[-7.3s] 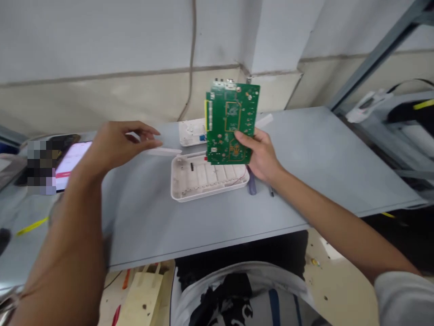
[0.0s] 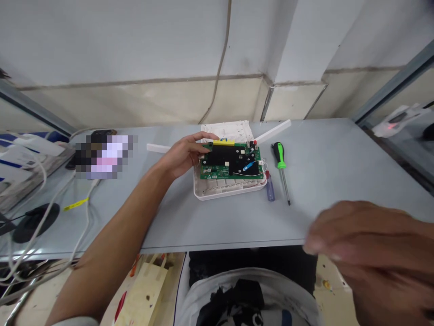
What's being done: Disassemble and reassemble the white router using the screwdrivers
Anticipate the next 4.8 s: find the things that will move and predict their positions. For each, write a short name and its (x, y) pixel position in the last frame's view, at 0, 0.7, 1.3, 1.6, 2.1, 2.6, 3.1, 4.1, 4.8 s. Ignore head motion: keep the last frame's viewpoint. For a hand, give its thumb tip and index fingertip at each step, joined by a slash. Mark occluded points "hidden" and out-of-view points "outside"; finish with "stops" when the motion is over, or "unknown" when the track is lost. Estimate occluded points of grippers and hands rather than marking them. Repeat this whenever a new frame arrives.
green circuit board: (229, 160) (227, 162) (226, 162) (229, 168) (227, 176) (229, 180) (224, 181) (227, 181) (231, 179)
blue fiber connector with thin white cable: (248, 167) (248, 167) (248, 167) (247, 165) (247, 178) stops
left hand: (211, 152)/(217, 140) (210, 152)/(216, 140) (211, 153)/(215, 142) (210, 156)/(213, 148) (207, 163)/(215, 151) (216, 165)/(226, 159) (216, 158)/(222, 155) (212, 197)/(227, 151) (218, 188)/(227, 154)
right hand: (338, 259)/(314, 242) (265, 155)/(263, 162) (246, 181)/(236, 188) (257, 160)/(247, 160) (236, 187)/(228, 156) (243, 198)/(228, 161) (234, 201)/(224, 167) (234, 194)/(229, 173) (252, 172)/(253, 168)

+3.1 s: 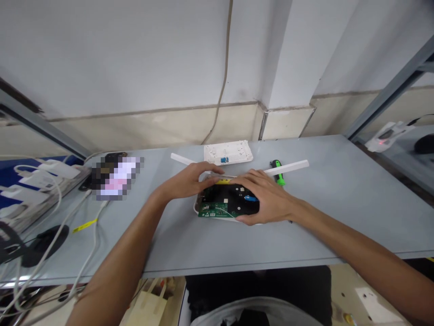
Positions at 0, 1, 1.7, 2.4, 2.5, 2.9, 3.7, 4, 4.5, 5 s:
green circuit board: (228, 199) (231, 198) (235, 197) (234, 198) (232, 200) (227, 200) (232, 197) (234, 195) (240, 185) (249, 176)
white router housing with antennas: (229, 199) (232, 198) (235, 197) (235, 199) (233, 201) (229, 201) (232, 197) (234, 196) (239, 186) (249, 177)
blue fiber connector with thin white cable: (250, 198) (250, 198) (250, 198) (258, 183) (263, 175) (283, 170) (276, 193) (286, 189) hidden hidden
left hand: (220, 177)/(226, 174) (217, 215)/(230, 170) (223, 206)/(230, 172) (224, 186)/(223, 175) (221, 183)/(218, 174) (222, 186)/(211, 186) (227, 184)/(221, 185) (224, 183)/(219, 185) (224, 172)/(222, 175) (239, 174)/(233, 173)
right hand: (238, 219)/(227, 185) (238, 212)/(233, 191) (254, 190)/(255, 186) (260, 181)/(247, 177) (266, 175)/(252, 171) (284, 172)/(282, 166) (260, 202)/(258, 197) (273, 203)/(282, 205) (266, 168)/(263, 173) (264, 169)/(263, 165)

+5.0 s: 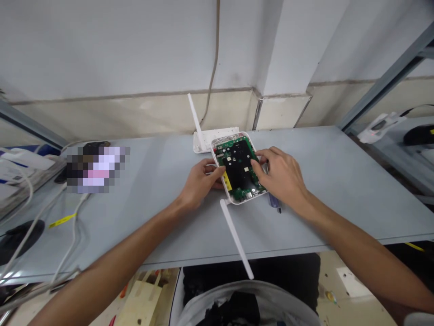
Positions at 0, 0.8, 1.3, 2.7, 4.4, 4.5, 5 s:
green circuit board: (239, 168) (244, 166) (245, 166) (240, 162) (232, 167) (230, 169) (227, 177)
white router housing with antennas: (239, 169) (243, 167) (244, 167) (239, 163) (231, 167) (229, 170) (228, 177)
left hand: (228, 166)/(223, 165) (233, 169)/(220, 164) (232, 169)/(221, 164) (224, 165)/(215, 157) (231, 168)/(224, 159) (229, 166)/(221, 155) (225, 170)/(225, 157)
right hand: (255, 161)/(254, 157) (257, 158)/(256, 154) (260, 154)/(255, 144) (266, 160)/(252, 151) (224, 192)/(236, 147) (230, 189)/(238, 144) unknown

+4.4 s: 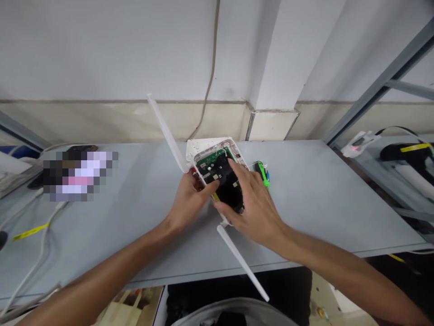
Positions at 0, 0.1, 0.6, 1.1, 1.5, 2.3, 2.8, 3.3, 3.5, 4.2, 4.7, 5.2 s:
green circuit board: (224, 179) (222, 181) (220, 189) (215, 206) (223, 191) (218, 197) stops
white router housing with antennas: (223, 179) (221, 182) (221, 189) (216, 207) (225, 192) (219, 198) stops
white router cover: (205, 146) (205, 146) (205, 146) (205, 146) (205, 146) (210, 150) (216, 149) (204, 132) (197, 154) (201, 162) stops
blue fiber connector with thin white cable: (267, 174) (267, 174) (267, 174) hidden hidden hidden hidden (241, 167) (243, 173) (245, 171) (240, 174) (243, 179)
left hand: (224, 179)/(218, 169) (222, 177)/(215, 166) (219, 181)/(219, 167) (218, 190)/(226, 182) (229, 181)/(235, 176) (203, 149)/(203, 142) (222, 147)/(222, 136) (197, 135)/(189, 120) (195, 160)/(194, 142) (194, 168)/(191, 144) (189, 165)/(186, 142) (190, 167)/(187, 143)

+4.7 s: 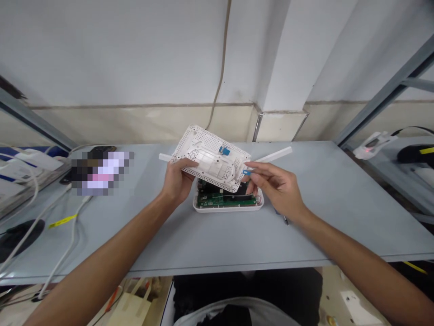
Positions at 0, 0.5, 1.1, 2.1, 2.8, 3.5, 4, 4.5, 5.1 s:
white router cover: (212, 158) (213, 161) (214, 164) (223, 170) (224, 171) (224, 172) (218, 171) (224, 169) (222, 169)
blue fiber connector with thin white cable: (248, 172) (250, 177) (250, 182) (243, 166) (245, 166) (243, 167) (241, 166) (245, 164) (244, 165)
left hand: (199, 163)/(197, 141) (200, 165)/(197, 142) (201, 167)/(200, 146) (212, 177)/(212, 162) (213, 179)/(211, 161) (212, 178)/(210, 164) (205, 174)/(203, 149) (209, 172)/(204, 155) (213, 171)/(211, 151)
right hand: (252, 177)/(245, 167) (250, 181)/(250, 169) (255, 186)/(252, 180) (250, 169)/(245, 170) (251, 169)/(249, 172) (250, 169)/(246, 175) (248, 169)/(246, 168) (252, 168)/(249, 168) (253, 169)/(248, 170)

